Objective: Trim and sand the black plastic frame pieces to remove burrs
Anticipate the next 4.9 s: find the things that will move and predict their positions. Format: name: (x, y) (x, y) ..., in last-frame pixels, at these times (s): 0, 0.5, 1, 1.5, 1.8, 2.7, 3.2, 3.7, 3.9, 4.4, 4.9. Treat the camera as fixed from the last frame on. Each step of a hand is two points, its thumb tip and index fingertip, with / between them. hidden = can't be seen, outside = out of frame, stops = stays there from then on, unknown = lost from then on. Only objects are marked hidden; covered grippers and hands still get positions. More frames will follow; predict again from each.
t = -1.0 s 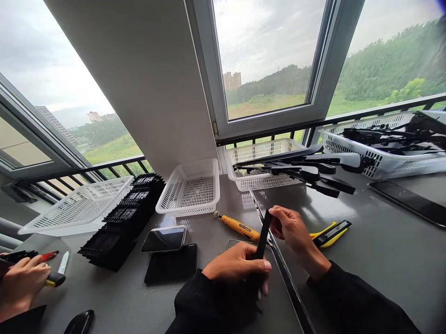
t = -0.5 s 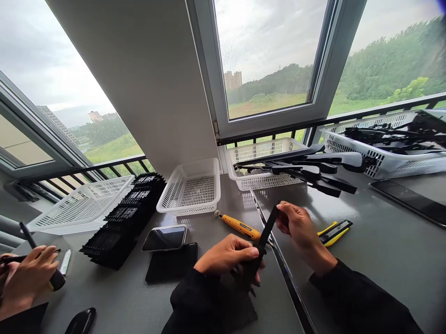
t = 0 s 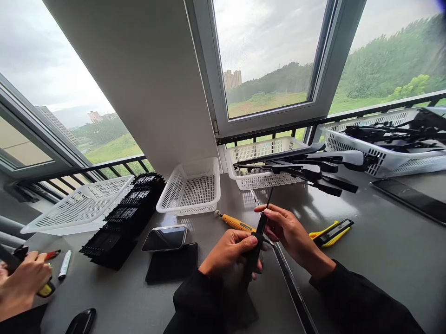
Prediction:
black vernier caliper: (256, 249) (248, 260) (250, 260) (249, 260) (252, 272) (255, 279) (252, 258) (251, 259) (250, 259) (268, 220) (260, 215)
left hand: (259, 237)/(265, 251) (251, 227)/(265, 242) (248, 235)/(263, 257) (244, 244)/(261, 271) (239, 264)/(256, 290) (243, 274)/(261, 296) (258, 245)/(263, 249) (266, 234)/(254, 239) (264, 234)/(251, 235) (265, 240)/(257, 254) (259, 227)/(250, 227)
right hand: (263, 209)/(259, 217) (256, 222)/(242, 227) (257, 230)/(247, 235) (256, 243)/(247, 244) (261, 268)/(249, 263) (262, 276)/(250, 270) (259, 230)/(261, 238) (255, 226)/(264, 236) (252, 228)/(264, 238) (283, 195)/(283, 203) (259, 211)/(264, 221)

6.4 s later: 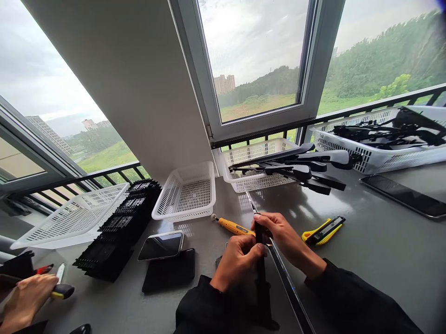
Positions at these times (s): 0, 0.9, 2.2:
black vernier caliper: (261, 269) (255, 278) (246, 245)
left hand: (267, 244)/(259, 259) (245, 229)/(251, 225) (230, 224)/(255, 223)
right hand: (253, 213)/(258, 231) (244, 237)/(261, 254) (261, 209)/(271, 227)

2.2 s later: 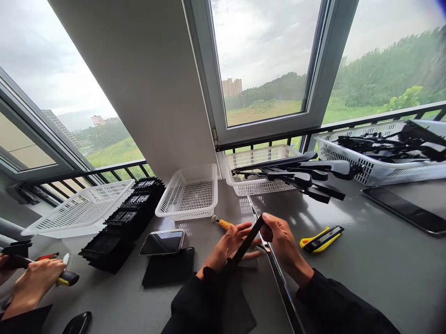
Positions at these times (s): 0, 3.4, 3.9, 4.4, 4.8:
black vernier caliper: (245, 247) (213, 276) (208, 279) (268, 214) (262, 217)
long black plastic frame piece: hidden hidden hidden (218, 236) (239, 218)
dark sandpaper sheet: (237, 312) hidden hidden (237, 280) hidden
right hand: (261, 213)/(270, 232) (217, 274)/(210, 276) (209, 265)/(213, 272) (262, 217)/(262, 220) (270, 211)/(264, 222)

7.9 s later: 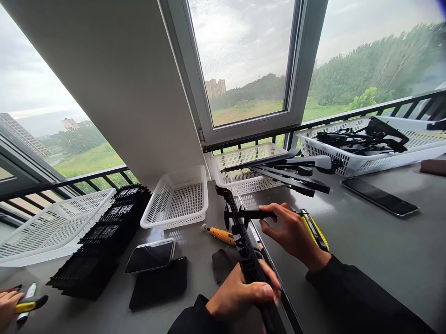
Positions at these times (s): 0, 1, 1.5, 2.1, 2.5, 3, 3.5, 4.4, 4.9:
black vernier caliper: (252, 214) (257, 212) (260, 206) (256, 210) (260, 210) (261, 211) (260, 213) (268, 201) (248, 225)
long black plastic frame piece: (249, 264) (242, 252) (269, 267) (259, 270) (258, 270) (255, 270) (257, 271) (254, 268) (234, 265)
left hand: (275, 292)/(278, 288) (235, 231)/(238, 232) (238, 234)/(256, 244) (268, 286)/(265, 242) (274, 311)/(277, 257) (267, 303)/(274, 258) (269, 313)/(274, 263) (266, 308)/(273, 266) (235, 246)/(240, 227)
right hand: (264, 218)/(260, 213) (260, 217)/(258, 210) (263, 211)/(264, 204) (263, 214)/(261, 208) (268, 213)/(263, 206) (268, 216)/(262, 206) (267, 217)/(261, 207) (271, 207)/(270, 198) (257, 224)/(253, 212)

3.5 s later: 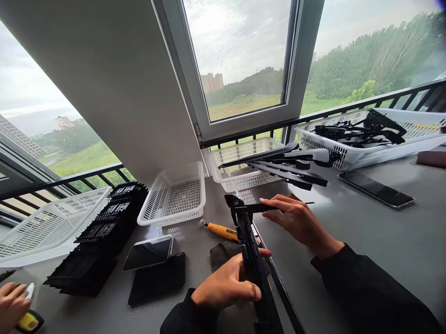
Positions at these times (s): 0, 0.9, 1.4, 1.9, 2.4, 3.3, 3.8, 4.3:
black vernier caliper: (256, 208) (265, 196) (245, 221) (242, 224) (253, 237) stops
long black plastic frame piece: (254, 265) (251, 263) (231, 260) (218, 260) (220, 264) (214, 258) (232, 247) (230, 252)
yellow and black utility knife: (312, 225) (312, 225) (312, 225) (312, 225) (312, 225) (302, 226) (283, 277) hidden
left hand: (265, 306)/(271, 257) (262, 301)/(270, 260) (232, 242)/(237, 222) (208, 221)/(223, 218) (213, 224)/(225, 232) (203, 223)/(219, 222) (231, 233)/(232, 221) (226, 232)/(227, 219)
right hand: (264, 212)/(258, 202) (268, 202)/(267, 192) (255, 219)/(250, 207) (247, 228)/(242, 224) (240, 242)/(234, 235) (298, 225)/(298, 215) (282, 252)/(275, 239) unknown

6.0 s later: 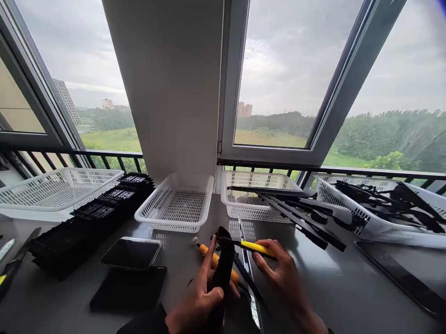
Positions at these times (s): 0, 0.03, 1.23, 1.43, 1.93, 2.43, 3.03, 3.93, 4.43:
long black plastic frame piece: (221, 280) (222, 280) (220, 287) (219, 286) (217, 286) (216, 287) (215, 287) stops
right hand: (255, 251)/(254, 250) (255, 251)/(253, 251) (261, 252)/(260, 251) (262, 253)/(262, 253) (260, 255)/(259, 256) (263, 253)/(263, 253) (264, 253)/(264, 255) (262, 255)/(261, 255) (259, 258)/(259, 261)

